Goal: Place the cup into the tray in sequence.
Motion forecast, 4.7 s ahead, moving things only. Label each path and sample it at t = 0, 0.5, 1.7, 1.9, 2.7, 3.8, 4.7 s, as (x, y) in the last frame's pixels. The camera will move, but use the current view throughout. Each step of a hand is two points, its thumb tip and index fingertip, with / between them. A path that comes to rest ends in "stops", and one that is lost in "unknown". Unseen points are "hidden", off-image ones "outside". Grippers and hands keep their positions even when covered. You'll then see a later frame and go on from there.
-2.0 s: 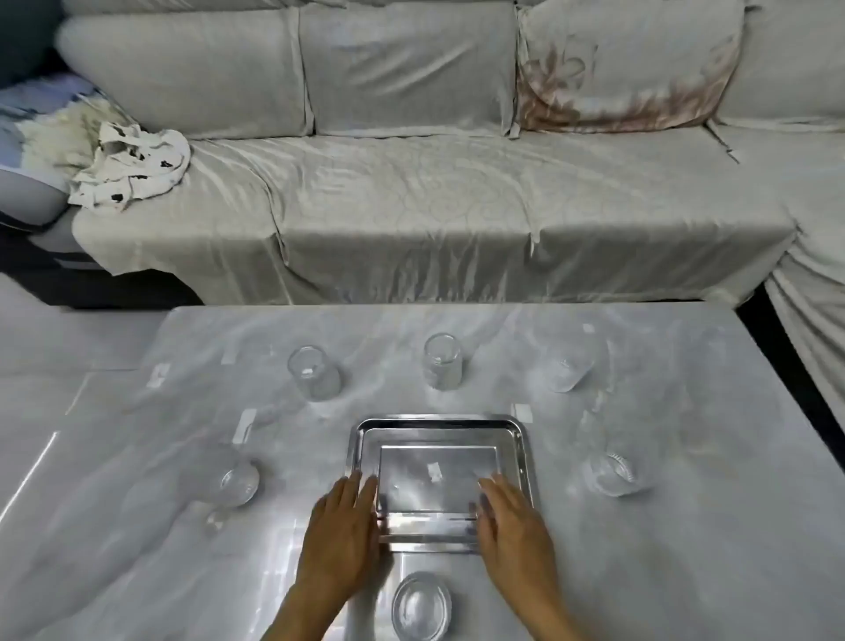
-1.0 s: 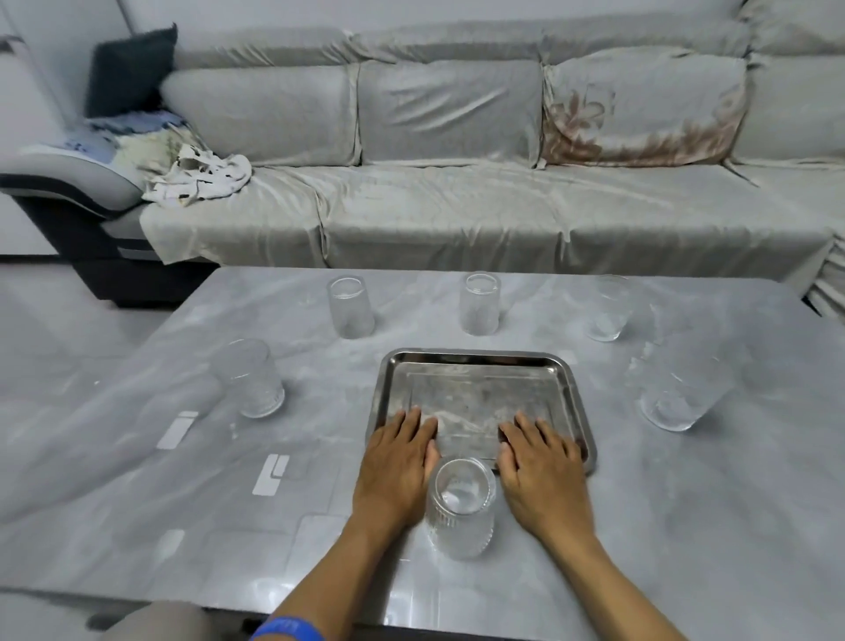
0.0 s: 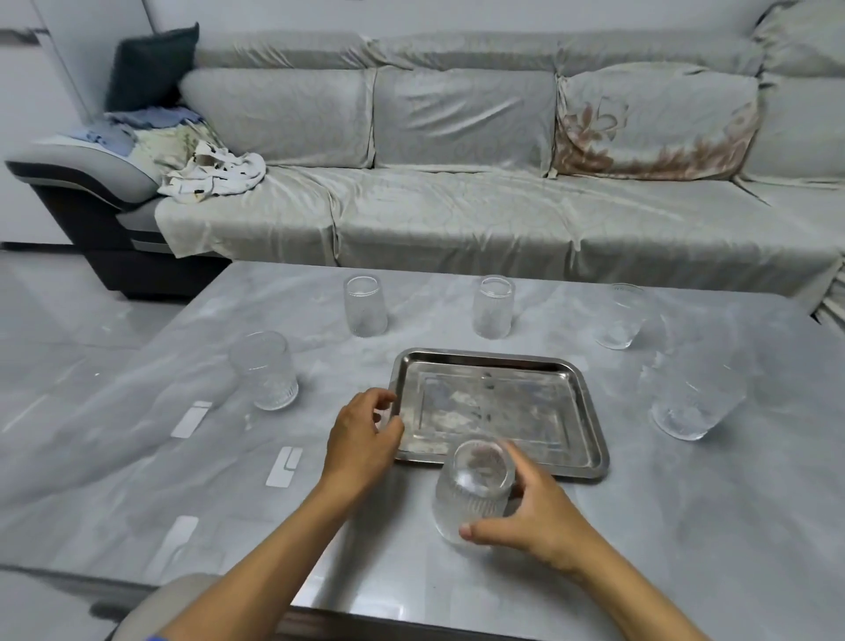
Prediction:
clear ribbed glass cup: (473, 490) (438, 356) (429, 359) stops
clear ribbed glass cup: (265, 370) (265, 370) (311, 310) (441, 340) (481, 364) stops
clear ribbed glass cup: (698, 397) (698, 397) (698, 397) (698, 397) (698, 397) (631, 390) (537, 381)
left hand: (398, 418)/(398, 399) (395, 398)/(395, 398) (359, 332)/(300, 291) (462, 373)/(417, 308) (427, 387)/(432, 346) (486, 425)/(490, 391) (509, 423)/(504, 383)
right hand: (459, 539)/(464, 450) (414, 375)/(444, 334) (456, 328)/(445, 347) (448, 323)/(416, 332) (457, 386)/(494, 343) (645, 374)/(648, 387) (512, 403)/(551, 363)

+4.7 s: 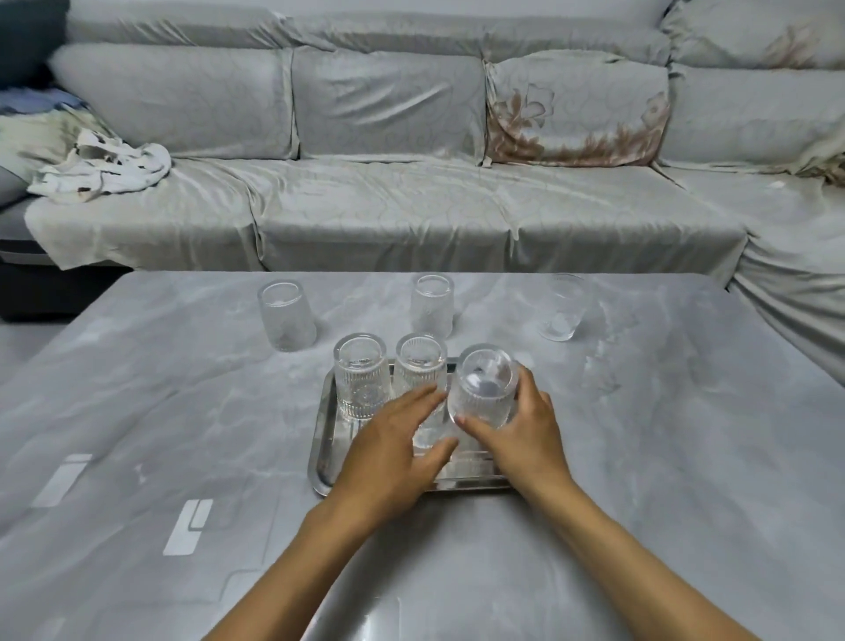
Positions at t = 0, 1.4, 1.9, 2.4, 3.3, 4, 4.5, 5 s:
clear ribbed glass cup: (482, 389) (477, 370) stops
clear ribbed glass cup: (564, 309) (578, 308) (549, 321) (365, 406) (361, 431) stops
clear ribbed glass cup: (432, 305) (432, 305) (432, 305) (432, 305) (432, 305) (431, 306) (454, 285) (435, 422)
left hand: (453, 443)/(446, 397) (425, 403)/(435, 382) (428, 404)/(420, 372) (383, 420)/(334, 378) (377, 396)/(358, 357) (356, 378)/(355, 353) (352, 389)/(351, 372) (361, 414)/(366, 405)
right hand: (456, 417)/(495, 367) (566, 333)/(567, 285) (574, 319)/(570, 334) (410, 431)/(411, 420) (429, 413)/(428, 383) (420, 313)/(438, 263) (432, 298)/(457, 242) (415, 429)/(427, 375)

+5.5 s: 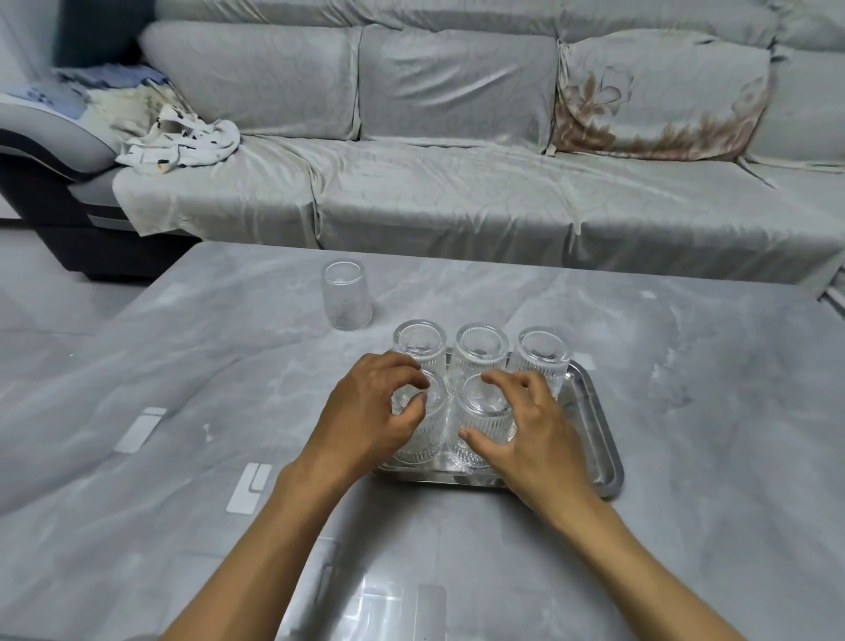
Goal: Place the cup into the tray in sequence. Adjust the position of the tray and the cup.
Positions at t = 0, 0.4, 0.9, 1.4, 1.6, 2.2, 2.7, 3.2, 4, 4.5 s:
clear ribbed glass cup: (347, 295) (347, 295) (363, 296) (361, 295) (359, 298) (611, 348) (567, 422) (546, 423) stops
left hand: (422, 396)/(427, 388) (358, 318)/(349, 291) (372, 295)/(361, 280) (377, 282)/(353, 270) (380, 291)/(354, 266) (655, 399)/(640, 282) (417, 408)/(398, 361) (414, 483)/(387, 397) (372, 455)/(383, 448) (375, 431)/(386, 427)
right hand: (461, 434)/(480, 379) (446, 422)/(471, 372) (458, 426)/(476, 378) (453, 438)/(466, 393) (455, 434)/(464, 392) (556, 394)/(626, 317) (537, 439)/(579, 388) (523, 446)/(569, 388) (611, 465)/(604, 466) (607, 451)/(603, 455)

